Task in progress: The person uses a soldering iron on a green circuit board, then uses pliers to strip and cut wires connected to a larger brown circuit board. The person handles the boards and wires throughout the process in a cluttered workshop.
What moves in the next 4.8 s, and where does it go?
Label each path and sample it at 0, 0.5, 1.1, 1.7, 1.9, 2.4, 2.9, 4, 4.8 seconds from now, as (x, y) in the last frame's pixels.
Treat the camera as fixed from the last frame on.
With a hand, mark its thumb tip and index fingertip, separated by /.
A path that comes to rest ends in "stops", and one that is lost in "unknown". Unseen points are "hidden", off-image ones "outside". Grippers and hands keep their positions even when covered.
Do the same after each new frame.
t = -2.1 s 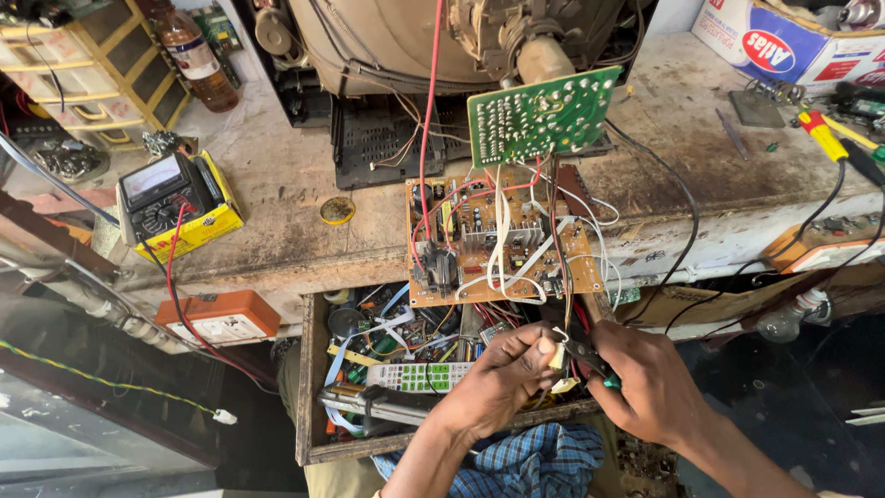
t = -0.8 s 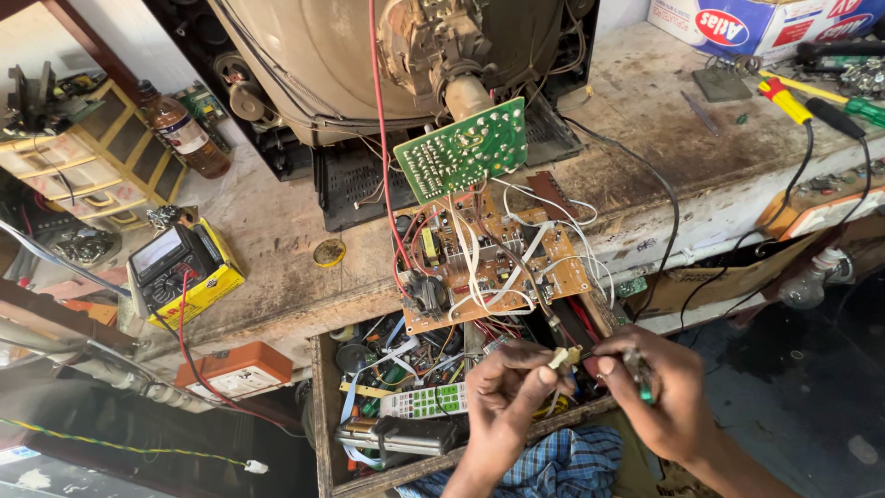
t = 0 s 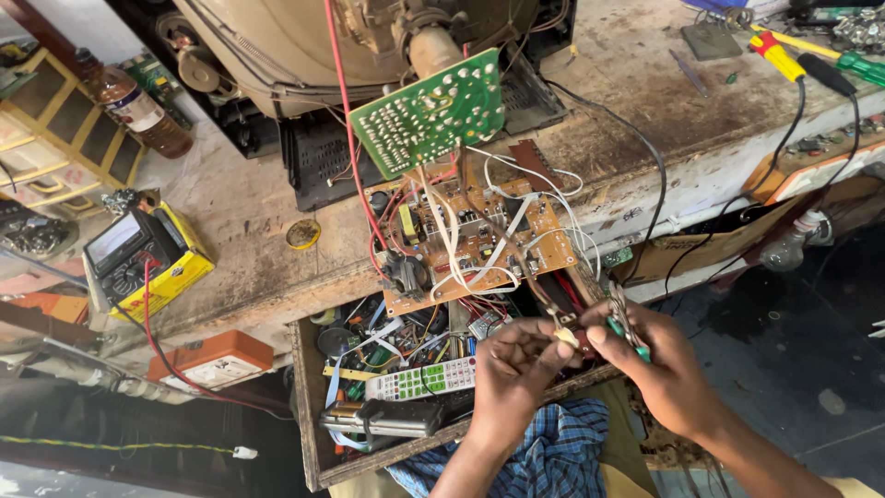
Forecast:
green-handled wire cutter pliers: (628, 328) (604, 371) (600, 364) (599, 368) (595, 367) (598, 364) (595, 364) stops
right hand: (598, 341)/(588, 342) (585, 381)/(586, 370) (600, 378)/(596, 352) (593, 382)/(587, 358) (591, 383)/(576, 348) (596, 379)/(599, 364) (603, 380)/(597, 356) (594, 378)/(594, 368) (596, 379)/(589, 354)

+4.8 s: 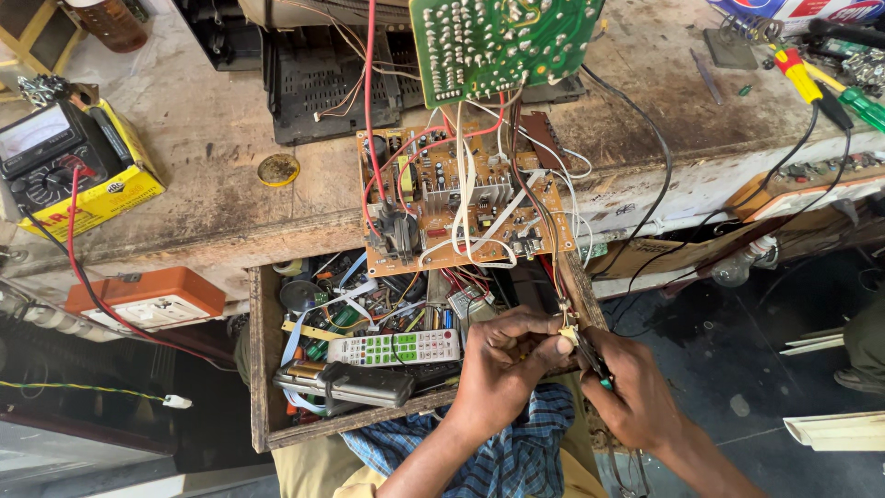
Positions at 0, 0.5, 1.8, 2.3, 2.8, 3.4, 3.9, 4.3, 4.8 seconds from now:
green-handled wire cutter pliers: (595, 364) (592, 366) (594, 366) (591, 359) (560, 350) (528, 341) stops
wire bundle with cream plastic connector: (570, 333) (572, 336) (572, 341) (546, 326) (516, 317) (506, 280) (484, 269) (490, 223) (463, 221)
left hand: (566, 347)/(569, 331) (568, 348)/(574, 329) (557, 350)/(571, 333) (541, 333)/(551, 318) (512, 325)/(522, 326) (481, 286)/(489, 299) (475, 278)/(481, 274) (463, 279)/(458, 270) (487, 309)/(458, 267)
right hand: (586, 376)/(582, 350) (579, 376)/(583, 360) (575, 370)/(573, 362) (571, 362)/(566, 342) (506, 372)/(514, 340) (536, 294)/(529, 234) (509, 269)/(512, 201) (504, 221)/(510, 173) (476, 219)/(478, 193)

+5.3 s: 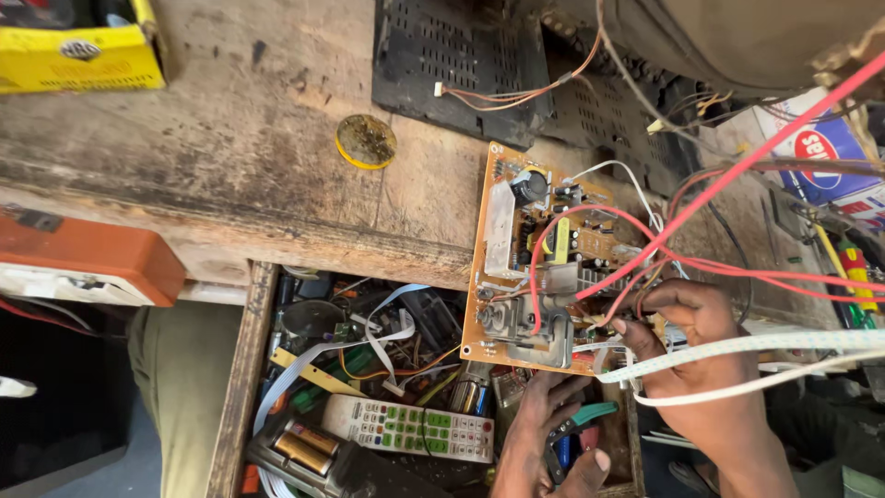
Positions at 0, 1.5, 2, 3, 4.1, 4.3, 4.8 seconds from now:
green-handled wire cutter pliers: (570, 434) (570, 434) (570, 434) (570, 434) (671, 491) outside (671, 488)
wire bundle with cream plastic connector: (597, 320) (593, 328) (619, 370) (684, 473) (728, 451) (724, 460) (707, 447)
left hand: (602, 441)/(554, 356) (575, 412)/(559, 364) (602, 435)/(565, 371) (675, 481)/(658, 475) (724, 473)/(714, 435) (725, 465)/(714, 441) (709, 458)/(694, 443)
right hand: (626, 332)/(658, 297) (621, 327)/(632, 293) (703, 362)/(707, 331) outside/(631, 443) outside/(676, 487) outside outside/(662, 468)

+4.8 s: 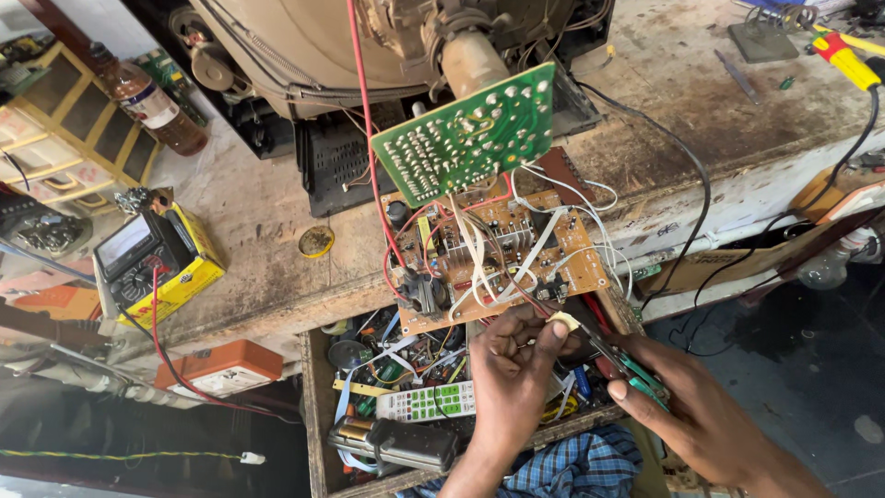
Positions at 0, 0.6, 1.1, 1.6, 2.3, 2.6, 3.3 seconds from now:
green-handled wire cutter pliers: (631, 371) (624, 369) (622, 367) (612, 359) (617, 365) stops
left hand: (560, 328)/(560, 323) (558, 330)/(560, 322) (558, 332)/(559, 326) (556, 338)/(552, 320) (563, 342)/(561, 340) (566, 347)/(564, 343) (564, 343)/(572, 331)
right hand: (615, 389)/(609, 357) (619, 391)/(619, 345) (611, 390)/(606, 354) (604, 374)/(604, 329) (591, 369)/(601, 353) (598, 371)/(603, 362) (602, 380)/(609, 350)

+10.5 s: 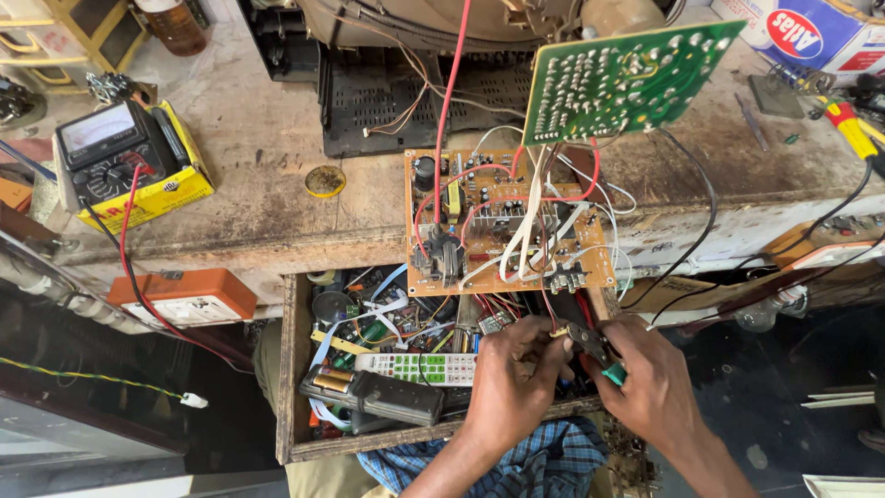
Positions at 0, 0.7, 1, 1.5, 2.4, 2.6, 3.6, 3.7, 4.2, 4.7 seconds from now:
green-handled wire cutter pliers: (600, 356) (694, 299) (678, 175) (616, 157) (616, 157) (616, 157) (616, 157) (616, 157) hidden hidden
wire bundle with cream plastic connector: (560, 333) (553, 327) (545, 319) (545, 280) (546, 214) (514, 221) (504, 238) (506, 239) (517, 235) (519, 232)
left hand: (565, 344)/(567, 337) (558, 334)/(557, 336) (562, 330)/(561, 309) (535, 319)/(535, 274) (527, 310)/(492, 260) (526, 319)/(496, 263) (540, 344)/(499, 269) (541, 344)/(500, 272) (526, 317)/(509, 289) (503, 275)/(507, 295)
right hand: (592, 361)/(601, 331) (650, 301)/(661, 294) (653, 182)/(687, 149) (635, 206)/(630, 183) (566, 220)/(567, 203) (524, 223)/(529, 213) (530, 228)/(519, 222) stops

